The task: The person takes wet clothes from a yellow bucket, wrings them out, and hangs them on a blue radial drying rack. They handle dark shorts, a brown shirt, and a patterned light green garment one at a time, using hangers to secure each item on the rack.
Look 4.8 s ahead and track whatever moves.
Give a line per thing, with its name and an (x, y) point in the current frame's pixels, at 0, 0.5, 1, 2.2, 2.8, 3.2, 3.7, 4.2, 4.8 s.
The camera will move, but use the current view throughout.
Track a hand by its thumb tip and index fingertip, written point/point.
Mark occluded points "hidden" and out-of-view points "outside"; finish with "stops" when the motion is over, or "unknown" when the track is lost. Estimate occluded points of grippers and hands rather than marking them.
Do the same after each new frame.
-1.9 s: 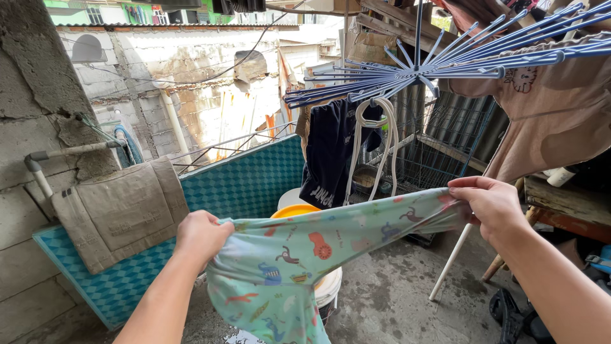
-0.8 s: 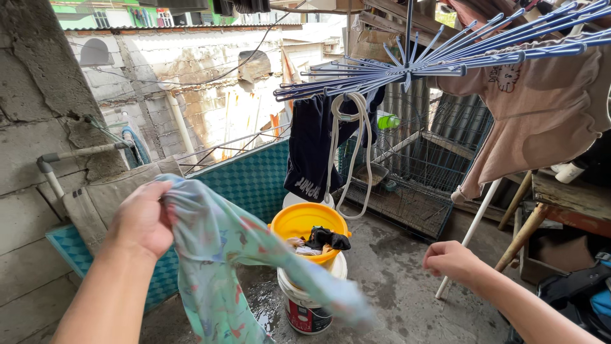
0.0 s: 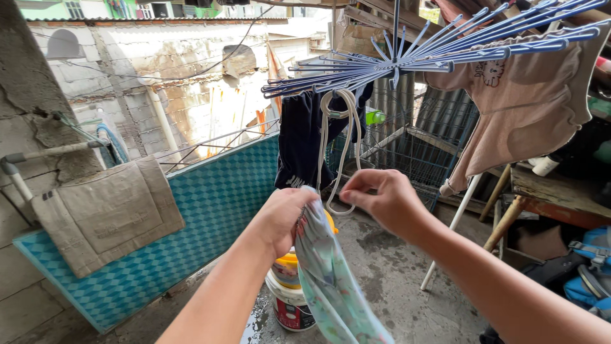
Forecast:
light green patterned pants: (329, 277) (326, 260) (337, 258) (313, 234) (318, 206) (271, 242) (294, 242) (303, 211) (214, 225)
left hand: (319, 193)/(322, 201) (351, 188)/(360, 168) (261, 223)/(284, 209) (332, 155)/(333, 155) (288, 70)/(288, 71) (213, 155)/(212, 157) (240, 192)/(231, 159) (218, 161)/(201, 126) (83, 195)/(70, 188)
right hand: (342, 196)/(342, 197) (355, 223)/(341, 216) (379, 232)/(359, 218) (360, 223)/(359, 223) (348, 263)/(346, 261) (389, 255)/(393, 253) (425, 197)/(415, 185) (415, 157)/(399, 146) (337, 103)/(330, 94)

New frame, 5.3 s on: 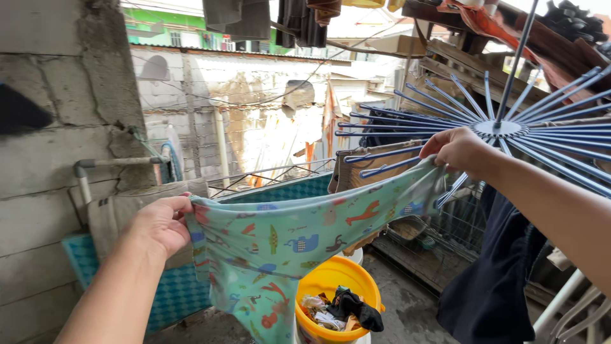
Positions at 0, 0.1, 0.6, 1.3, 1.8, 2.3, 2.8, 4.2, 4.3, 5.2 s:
light green patterned pants: (286, 239) (299, 235) (313, 217) (323, 230) (314, 233) (313, 239) (316, 246) (343, 250) (344, 242) (358, 229)
left hand: (190, 203)/(184, 194) (208, 202)/(205, 189) (227, 181)/(227, 179) (260, 178)/(257, 177) (256, 185)/(254, 190) (259, 205)/(254, 201) (268, 195)/(263, 188) (306, 227)/(306, 220) (304, 226)/(306, 226) (325, 205)/(325, 182)
right hand: (439, 162)/(422, 156) (446, 157)/(431, 151) (462, 151)/(446, 153) (422, 169)/(416, 170) (404, 183)/(399, 182) (413, 171)/(407, 171) (408, 189)/(400, 189) (401, 190)/(405, 189) (412, 178)/(415, 177) (412, 186)/(401, 181)

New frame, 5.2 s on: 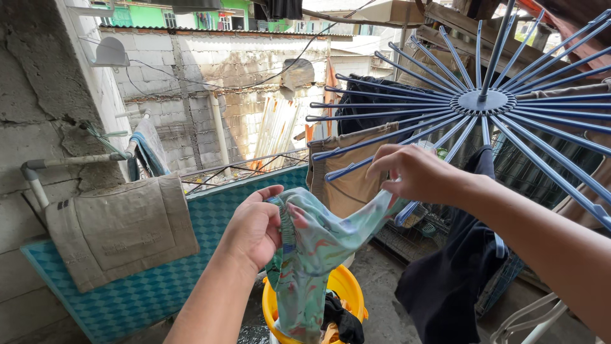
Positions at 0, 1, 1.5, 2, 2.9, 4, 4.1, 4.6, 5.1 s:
light green patterned pants: (320, 244) (342, 249) (367, 238) (397, 232) (389, 246) (379, 225) (380, 223) (369, 222) (370, 218)
blue radial drying rack: (482, 100) (482, 100) (482, 100) (482, 100) (521, 105) (486, 104) (488, 105) (467, 104) (485, 100)
left hand: (278, 217)/(281, 186) (328, 215)/(314, 188) (358, 213)/(346, 181) (399, 202)/(376, 184) (372, 207)/(369, 199) (358, 219)/(351, 216) (356, 216)/(348, 212) (349, 212)/(339, 209) (345, 206)/(341, 199)
right hand: (387, 188)/(374, 181) (400, 195)/(384, 192) (397, 195)/(387, 189) (436, 181)/(414, 176) (403, 189)/(395, 184) (436, 133)/(440, 135) (455, 142)/(459, 145) (440, 142)/(431, 143) (441, 136)/(435, 134)

